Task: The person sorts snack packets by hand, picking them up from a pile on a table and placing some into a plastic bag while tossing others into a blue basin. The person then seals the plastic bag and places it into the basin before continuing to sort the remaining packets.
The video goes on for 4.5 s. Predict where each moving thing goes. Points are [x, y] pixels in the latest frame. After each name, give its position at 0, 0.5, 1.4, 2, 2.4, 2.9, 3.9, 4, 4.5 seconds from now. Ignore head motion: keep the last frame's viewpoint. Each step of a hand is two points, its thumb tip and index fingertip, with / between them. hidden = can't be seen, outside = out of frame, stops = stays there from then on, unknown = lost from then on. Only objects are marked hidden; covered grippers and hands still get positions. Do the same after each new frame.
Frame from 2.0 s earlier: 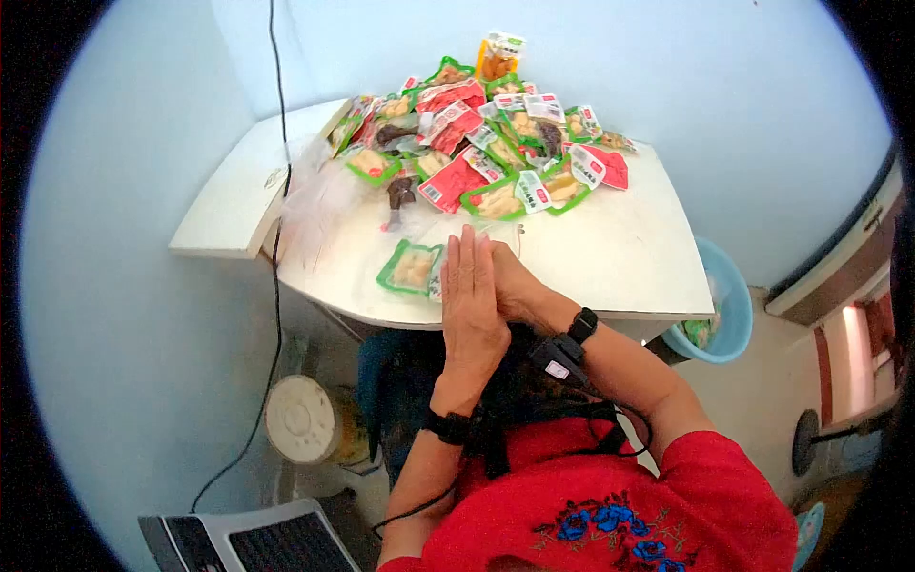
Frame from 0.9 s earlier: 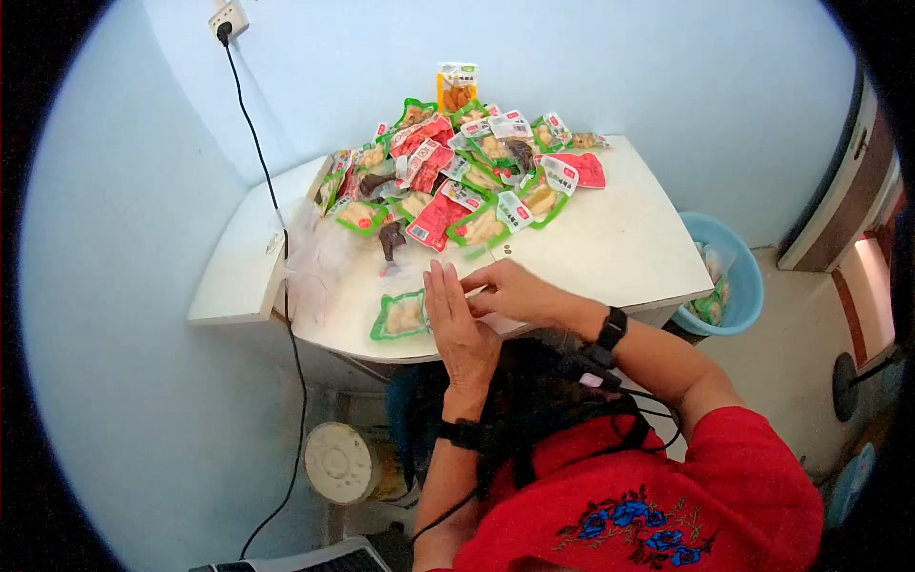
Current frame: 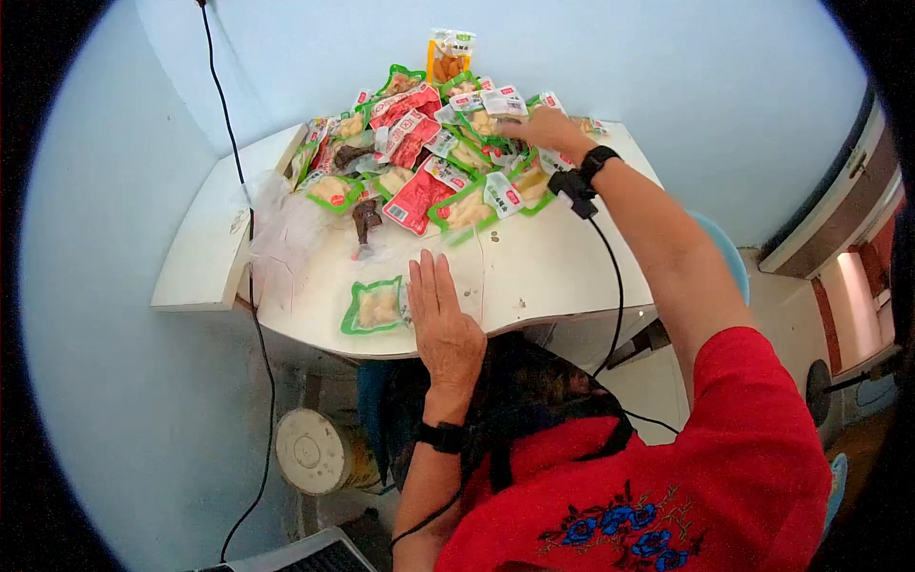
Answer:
clear zip bag: [406, 289] [399, 283] [399, 306] [393, 313] [388, 311] [382, 311] [414, 305] stops
clear packet of dark meat: [512, 126] [523, 79] [545, 307] [479, 304] [473, 289] [402, 306] [371, 306] stops
left hand: [452, 316]/[438, 256] [447, 317]/[434, 254] [463, 318]/[447, 266] [456, 328]/[440, 275] [456, 332]/[441, 279] [503, 327]/[459, 279] [480, 325]/[462, 286] [480, 328]/[464, 286] [470, 328]/[461, 281]
right hand: [508, 133]/[532, 138] [519, 95]/[516, 94] [579, 323]/[547, 300] [512, 300]/[483, 291] [518, 297]/[505, 268] [463, 312]/[449, 294] [544, 229]/[537, 229] [571, 196]/[567, 192] [607, 181]/[597, 165]

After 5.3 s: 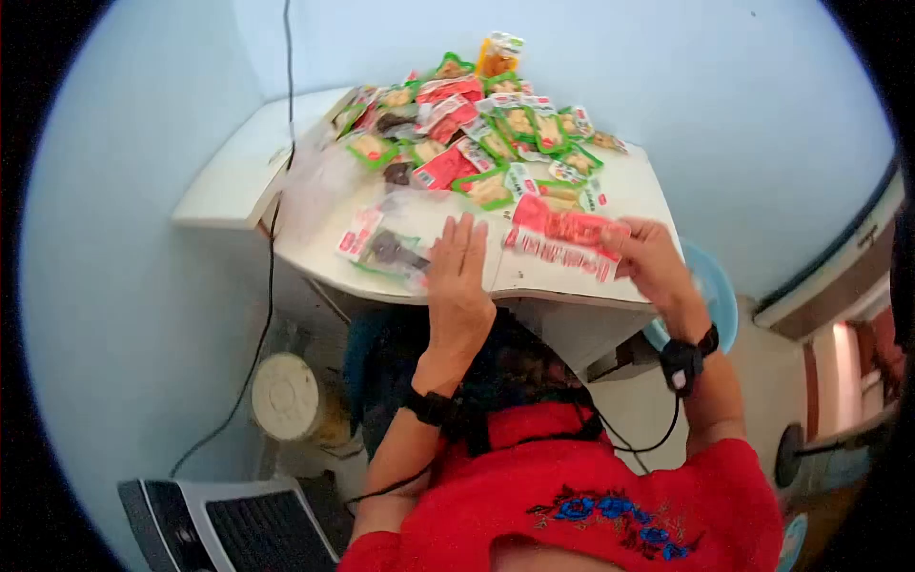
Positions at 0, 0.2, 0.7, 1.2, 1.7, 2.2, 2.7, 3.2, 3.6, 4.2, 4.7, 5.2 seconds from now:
clear zip bag: [417, 240] [410, 242] [403, 244] [412, 232] [418, 233] [431, 232] [434, 230] [430, 230] [431, 234] [419, 232] [416, 237] [415, 241]
red snack packet: [566, 236] [523, 270] [504, 251] [436, 213] [429, 216] [430, 214] [436, 214] [427, 214] stops
green packet of yellow strips: [569, 194] [569, 194] [569, 194] [569, 194] [569, 194] [569, 194] [569, 194] [569, 194] [569, 194] [569, 202] [570, 258] [488, 248]
left hand: [467, 274]/[479, 226] [472, 276]/[476, 228] [474, 276]/[472, 229] [473, 268]/[483, 221] [479, 268]/[492, 222] [484, 270]/[500, 228] [484, 272]/[502, 228] [481, 273]/[501, 227] [482, 283]/[501, 258] [476, 288]/[488, 262] [479, 283]/[482, 246] [482, 282]/[483, 240]
right hand: [604, 232]/[592, 232] [554, 256]/[542, 263] [535, 240]/[514, 241] [474, 229]/[459, 229] [478, 227]/[483, 232] [475, 227]/[476, 227] [467, 238]/[469, 238] [461, 257]/[456, 245] [598, 175]/[613, 182] [591, 195]/[593, 198] [604, 262]/[593, 245] [522, 254]/[507, 237]

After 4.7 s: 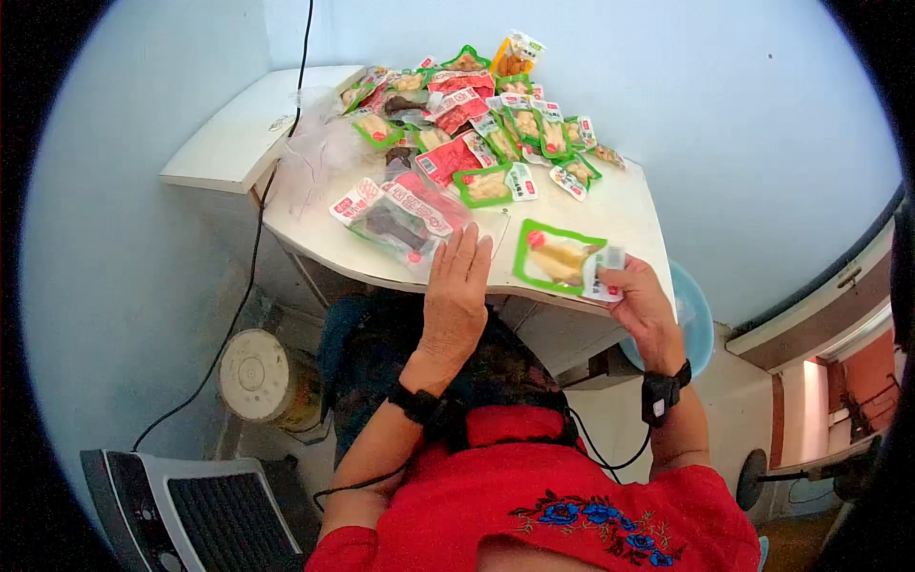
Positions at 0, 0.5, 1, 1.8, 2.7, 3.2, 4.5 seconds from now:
clear zip bag: [417, 222] [416, 226] [415, 213] [427, 218] [445, 215] [529, 216] [542, 225]
small green snack packet: [386, 235] hidden hidden hidden hidden [468, 282] [496, 268]
clear packet of dark meat: [383, 222] [383, 222] [383, 222] [383, 222] [380, 218] [470, 221] [511, 232]
red snack packet: [427, 203] [427, 203] hidden hidden hidden [530, 265] [560, 246]
green packet of yellow strips: [566, 262] [488, 242] [433, 200] [435, 198] [448, 207] [540, 220] [553, 238]
left hand: [475, 276]/[483, 239] [478, 275]/[485, 233] [470, 272]/[486, 227] [480, 308]/[485, 247] [442, 244]/[446, 226] [443, 112]/[467, 126] [488, 167]/[465, 176]
right hand: [600, 269]/[589, 252] [521, 252]/[507, 233] [468, 214]/[458, 216] [462, 215]/[448, 213] [509, 232]/[506, 213] [601, 135]/[584, 142] [630, 180]/[616, 189]

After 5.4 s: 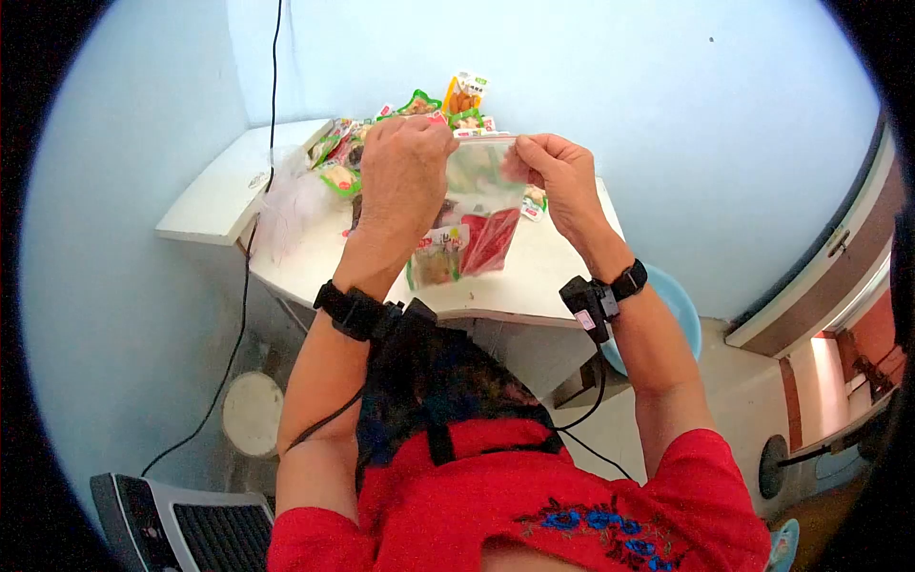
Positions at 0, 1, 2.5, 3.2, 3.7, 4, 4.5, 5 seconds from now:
clear zip bag: [460, 212] [463, 287] [722, 276] [646, 314] [640, 315] [637, 325] [631, 342] hidden
clear packet of dark meat: hidden hidden [731, 267] [643, 302] hidden hidden hidden hidden
red snack packet: [489, 240] [485, 307] [718, 296] [639, 334] [631, 336] [630, 337] [627, 339] hidden
left hand: [454, 140]/[446, 142] [455, 252]/[442, 259] [434, 256]/[438, 283] [436, 260]/[439, 285] [439, 262]/[444, 286] [438, 265]/[441, 287] [370, 240]/[380, 260] [362, 260]/[358, 258]
right hand: [522, 139]/[513, 151] [507, 261]/[501, 272] [723, 282]/[720, 274] [638, 316]/[641, 318] [636, 307]/[651, 306] [615, 331]/[620, 314] [647, 225]/[644, 223] [287, 253]/[280, 233]

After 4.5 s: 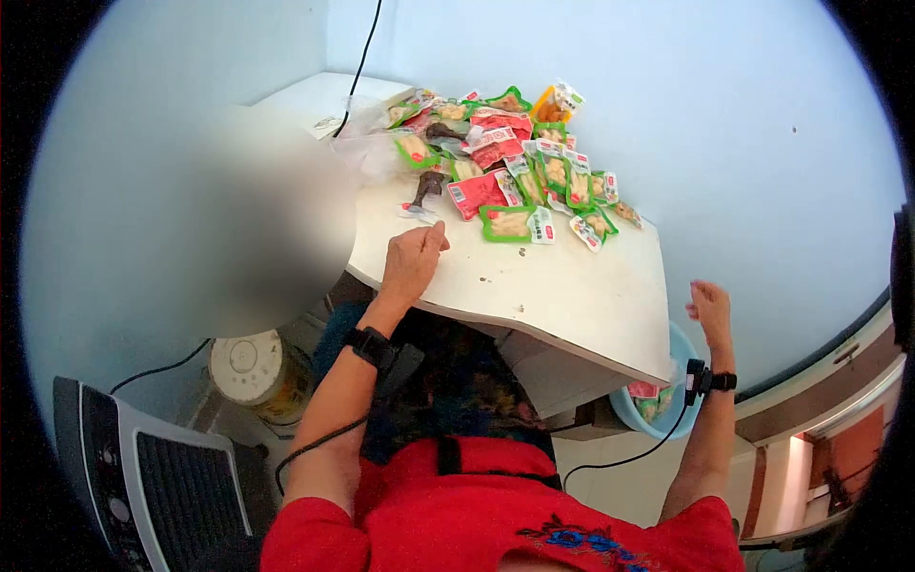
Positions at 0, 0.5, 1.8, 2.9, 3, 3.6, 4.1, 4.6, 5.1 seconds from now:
clear zip bag: hidden hidden [507, 160] [516, 195] [520, 198] [517, 189] [495, 222] [471, 247] [457, 247]
left hand: [440, 225]/[440, 247] [421, 241]/[417, 237] [426, 233]/[388, 192] [362, 174]/[359, 163] [364, 177]/[360, 167] [441, 172]/[455, 186] [403, 195]/[418, 208] [379, 234]/[372, 238] [502, 288]/[487, 271]
right hand: [694, 288]/[691, 285] [347, 211]/[343, 187] [548, 180]/[542, 167] [556, 191]/[552, 189] [557, 195]/[553, 192] [567, 187]/[559, 178] [561, 242]/[566, 216] [531, 259]/[536, 232] [483, 287]/[502, 235]

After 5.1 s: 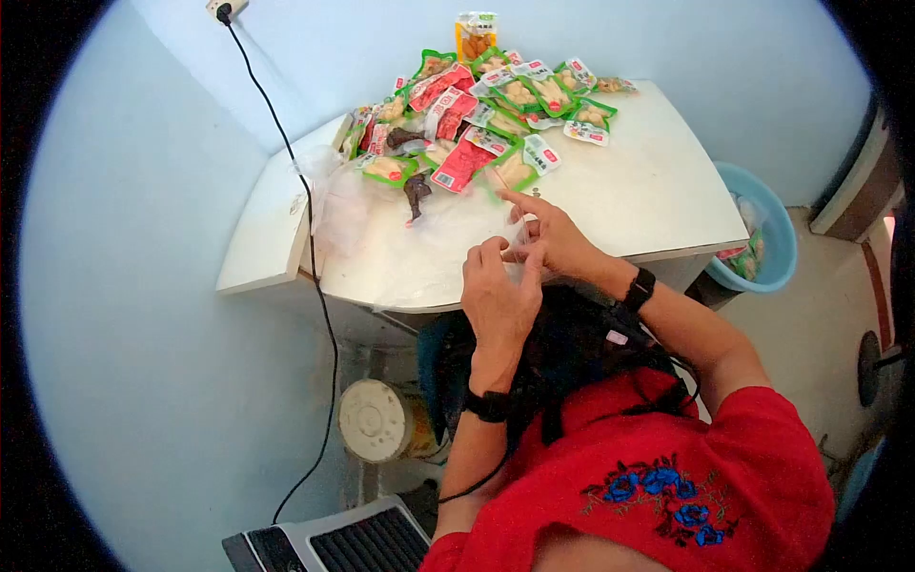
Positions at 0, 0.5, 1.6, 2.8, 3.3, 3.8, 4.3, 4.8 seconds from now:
clear zip bag: [465, 236] [463, 237] [423, 246] [403, 255] [400, 252] [410, 250] [410, 253] [409, 259]
red snack packet: [467, 160] [467, 160] [467, 160] [454, 164] [486, 112] [572, 175] [519, 225] [446, 256]
left hand: [527, 249]/[504, 242] [502, 262]/[494, 251] [488, 269]/[480, 246] [457, 274]/[436, 233] [457, 266]/[438, 226] [461, 258]/[446, 213] [480, 260]/[456, 214] [492, 255]/[464, 217]
right hand: [514, 254]/[502, 195] [513, 251]/[507, 205] [501, 255]/[467, 207] [449, 193]/[459, 167] [502, 101]/[505, 110] [602, 144]/[593, 153] [546, 222]/[535, 230] [487, 247]/[477, 245]

